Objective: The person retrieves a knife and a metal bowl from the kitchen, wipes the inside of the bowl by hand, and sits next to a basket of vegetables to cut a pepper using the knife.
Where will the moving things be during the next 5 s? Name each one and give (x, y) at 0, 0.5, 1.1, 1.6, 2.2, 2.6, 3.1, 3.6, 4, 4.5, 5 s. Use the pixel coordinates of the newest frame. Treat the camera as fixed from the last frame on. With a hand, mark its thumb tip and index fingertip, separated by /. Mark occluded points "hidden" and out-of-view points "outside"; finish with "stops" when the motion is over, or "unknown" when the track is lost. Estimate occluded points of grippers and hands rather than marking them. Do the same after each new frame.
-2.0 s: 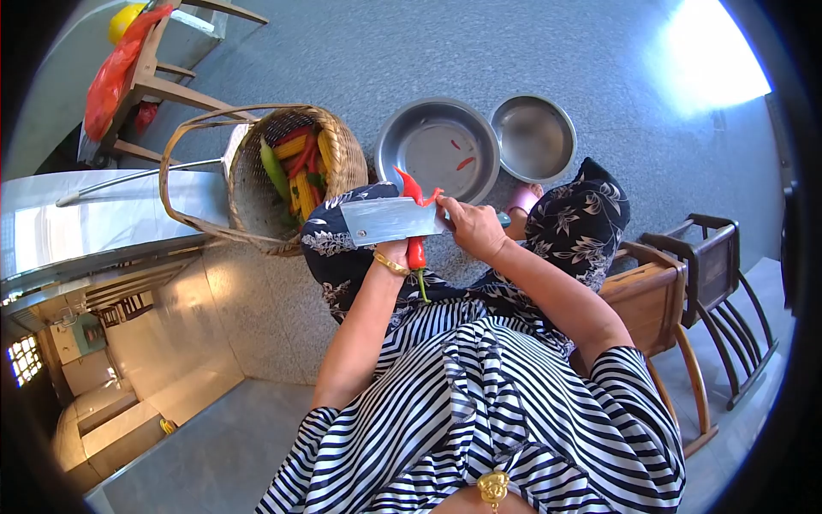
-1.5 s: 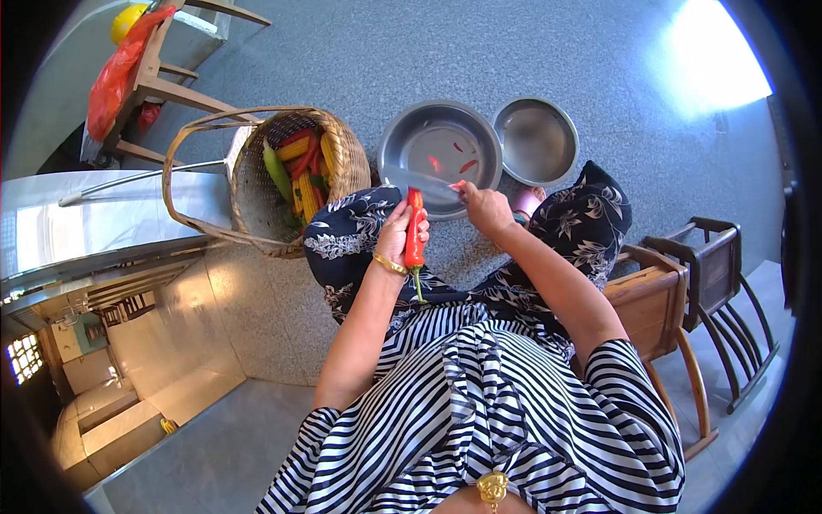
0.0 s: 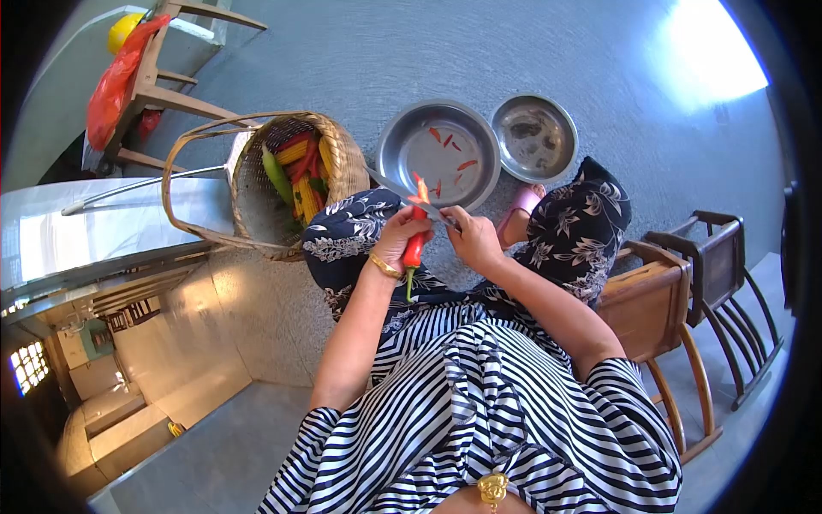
steel cleaver: (411, 197) (390, 225) (407, 209) (443, 173) (390, 244) (385, 268) (384, 269) (419, 206) (439, 187) (424, 174) (421, 167)
red chili pepper: (416, 231) (417, 247) (419, 238) (406, 210) (411, 208) (407, 214) (413, 208) (407, 211) (409, 212) (412, 205) (415, 194)
left hand: (429, 222)/(430, 211) (422, 217)/(423, 214) (410, 213)/(416, 201) (404, 187)/(414, 186) (398, 209)/(409, 209) (393, 202)/(410, 209) (393, 204)/(413, 206) (394, 198)/(402, 200) (397, 201)/(411, 206) (402, 206)/(413, 203) (424, 222)/(434, 222)
right hand: (451, 228)/(448, 212) (448, 242)/(437, 219) (462, 228)/(454, 204) (477, 199)/(479, 195) (446, 250)/(438, 225) (448, 263)/(432, 235) (439, 254)/(432, 228) (468, 220)/(461, 205) (482, 201)/(483, 201) (444, 223)/(452, 215) (443, 225)/(452, 205)

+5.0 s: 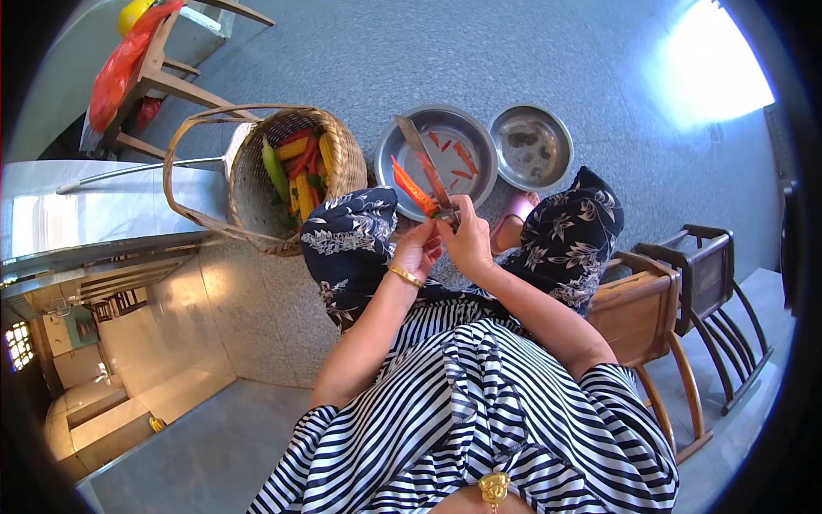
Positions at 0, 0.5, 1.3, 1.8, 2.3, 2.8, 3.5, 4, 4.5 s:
steel cleaver: (425, 164) (410, 186) (390, 243) (421, 215) (393, 239) (406, 225) (403, 196) (445, 160) (469, 142)
red chili pepper: (416, 191) (416, 199) (426, 192) (409, 191) (421, 188) (416, 186) (426, 191) (419, 203) (408, 211)
left hand: (424, 219)/(433, 220) (432, 220)/(432, 223) (398, 226)/(416, 226) (393, 219)/(407, 217) (393, 222)/(404, 220) (405, 222)/(408, 211) (420, 227)/(425, 226) (404, 230)/(409, 234) (392, 240)/(398, 245)
right hand: (444, 222)/(453, 203) (440, 229)/(451, 212) (448, 246)/(445, 225) (471, 228)/(468, 214) (453, 241)/(447, 224) (463, 230)/(458, 218) (456, 230)/(442, 196) (464, 212)/(459, 202) (480, 184)/(478, 184)

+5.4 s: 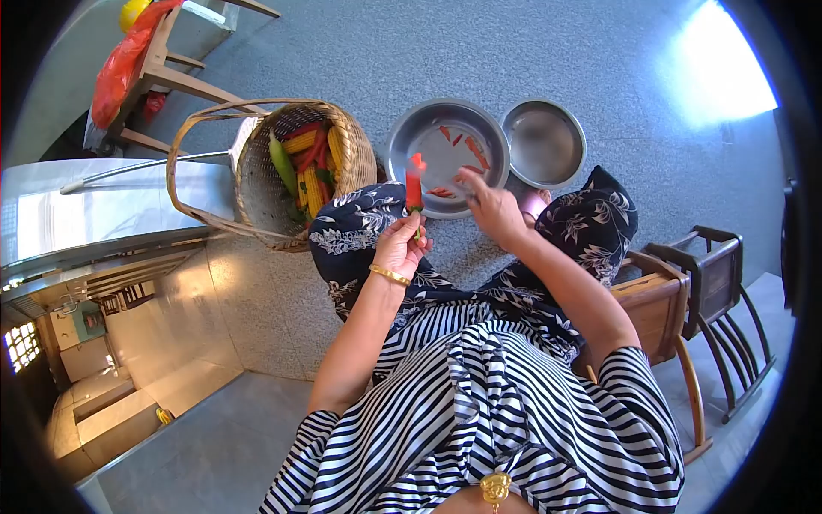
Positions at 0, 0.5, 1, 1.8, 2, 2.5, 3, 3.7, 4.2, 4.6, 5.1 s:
steel cleaver: (439, 177) (397, 244) (414, 239) (410, 218) (440, 167) (485, 134) (432, 139) (386, 238) (405, 223) (391, 221) (448, 151)
red chili pepper: (414, 193) (431, 185) (424, 190) (443, 192) (433, 211) (433, 216) (408, 190) (426, 188) (426, 192) (437, 190) (433, 206)
left hand: (415, 215)/(418, 218) (400, 219)/(410, 217) (397, 223)/(406, 220) (432, 233)/(427, 232) (427, 236)/(421, 240) (417, 248)/(409, 250) (403, 221)/(403, 225) (405, 214)/(417, 212) (399, 210)/(410, 206) (421, 221)/(422, 212) (424, 234)/(421, 237)
right hand: (472, 203)/(468, 173) (462, 242)/(455, 217) (475, 238)/(473, 223) (470, 238)/(453, 204) (476, 223)/(467, 196) (503, 183)/(506, 190) (467, 167)/(470, 152) (449, 239)/(442, 216) (461, 228)/(459, 210) (459, 234)/(443, 195) (477, 207)/(478, 208)

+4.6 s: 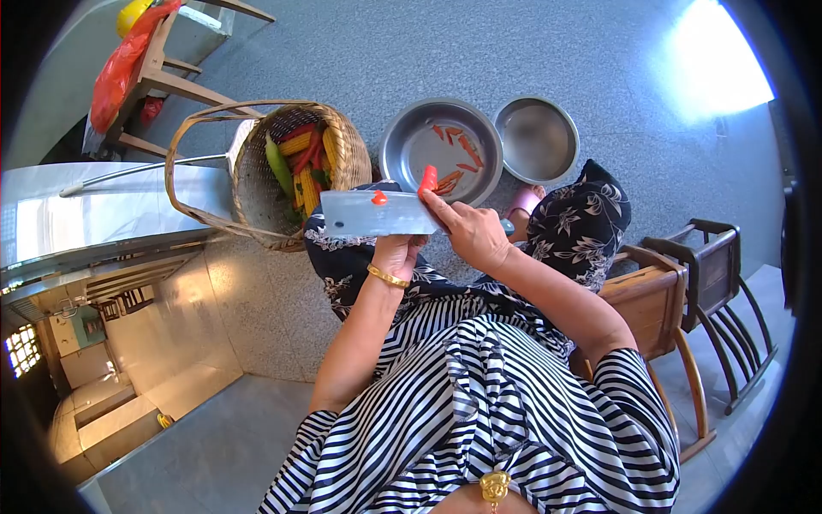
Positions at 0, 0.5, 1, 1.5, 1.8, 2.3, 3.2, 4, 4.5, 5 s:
steel cleaver: (383, 215) (437, 145) (440, 143) (422, 141) (409, 162) (382, 226) (425, 164) (474, 114) (446, 120) (509, 133)
red chili pepper: (428, 184) (423, 200) (420, 210) (414, 189) (416, 188) (421, 182) (418, 196) (401, 196) (393, 195) (403, 193)
left hand: (412, 215)/(413, 206) (415, 228)/(412, 231) (409, 237)/(408, 237) (413, 209)/(408, 214) (417, 202)/(412, 207) (416, 207)/(414, 206) (418, 218)/(412, 223) (392, 219)/(391, 224) (385, 222)/(387, 226) (394, 221)/(397, 226)
right hand: (451, 227)/(433, 188) (467, 199)/(468, 200) (472, 187)/(474, 186) (453, 169)/(458, 154) (453, 187)/(451, 169) (443, 223)/(438, 203) (460, 207)/(456, 183) (485, 153)/(490, 161) (469, 149)/(470, 147) (513, 169)/(514, 176)

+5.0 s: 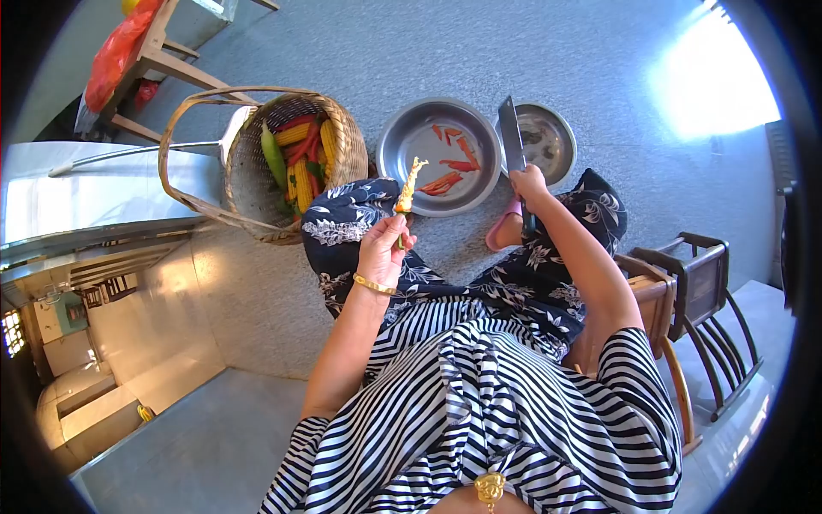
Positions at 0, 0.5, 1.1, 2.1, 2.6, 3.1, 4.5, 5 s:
steel cleaver: (512, 137) (514, 178) (496, 165) (512, 207) (470, 166) (460, 150) (515, 151) (472, 212)
red chili pepper: (408, 190) (414, 187) (418, 187) (444, 188) (456, 160) (430, 125) (460, 161) (432, 110)
small metal bowl: (537, 146) (537, 146) (537, 146) (519, 174) stops
left hand: (398, 218)/(401, 224) (404, 212)/(408, 216) (408, 210)/(411, 214) (433, 212)/(437, 215) (440, 179)/(435, 180) (421, 144)/(413, 146) (455, 181)/(462, 188) (431, 130)/(439, 135)
right hand: (514, 173)/(515, 181) (509, 202)/(512, 205) (492, 186)/(491, 189) (535, 218)/(533, 215) (500, 177)/(494, 167) (503, 159)/(495, 150) (542, 175)/(546, 177) (483, 212)/(486, 219)

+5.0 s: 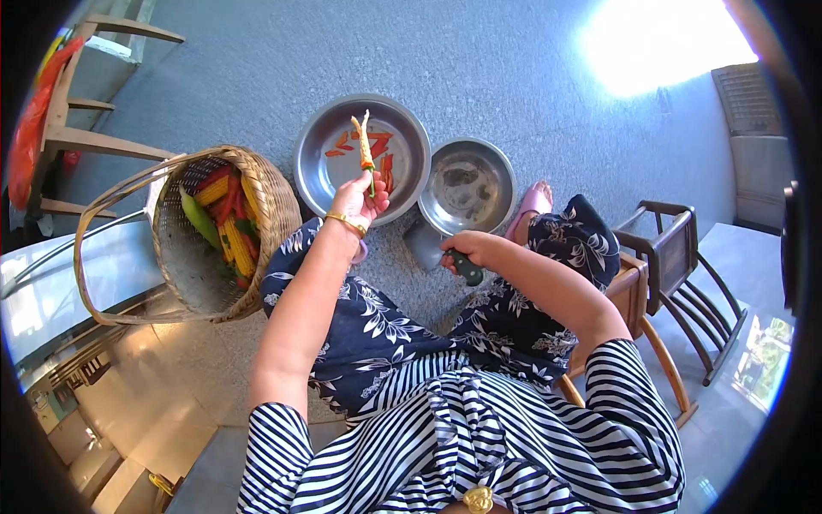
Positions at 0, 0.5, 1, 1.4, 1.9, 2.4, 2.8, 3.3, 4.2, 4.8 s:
steel cleaver: (428, 247) (430, 206) (441, 210) (441, 212) (461, 197) (456, 207) (459, 215) (468, 216) stops
red chili pepper: (365, 146) (370, 132) (398, 140) (409, 157) (413, 195) (413, 194) (426, 197) (422, 217) stops
small metal bowl: (466, 188) (466, 188) (465, 187) (445, 197) stops
left hand: (367, 172)/(377, 176) (374, 157)/(383, 161) (395, 164)/(404, 169) (403, 181)/(413, 187) (407, 216)/(411, 223) (404, 217)/(407, 223) (415, 218)/(417, 227) (422, 218)/(422, 229) stops
right hand: (439, 244)/(444, 252) (441, 220)/(445, 227) (462, 233)/(464, 238) (464, 227)/(466, 227) (499, 219)/(504, 218) (496, 223)/(500, 222) (499, 230)/(503, 227) (507, 235)/(518, 234) stops

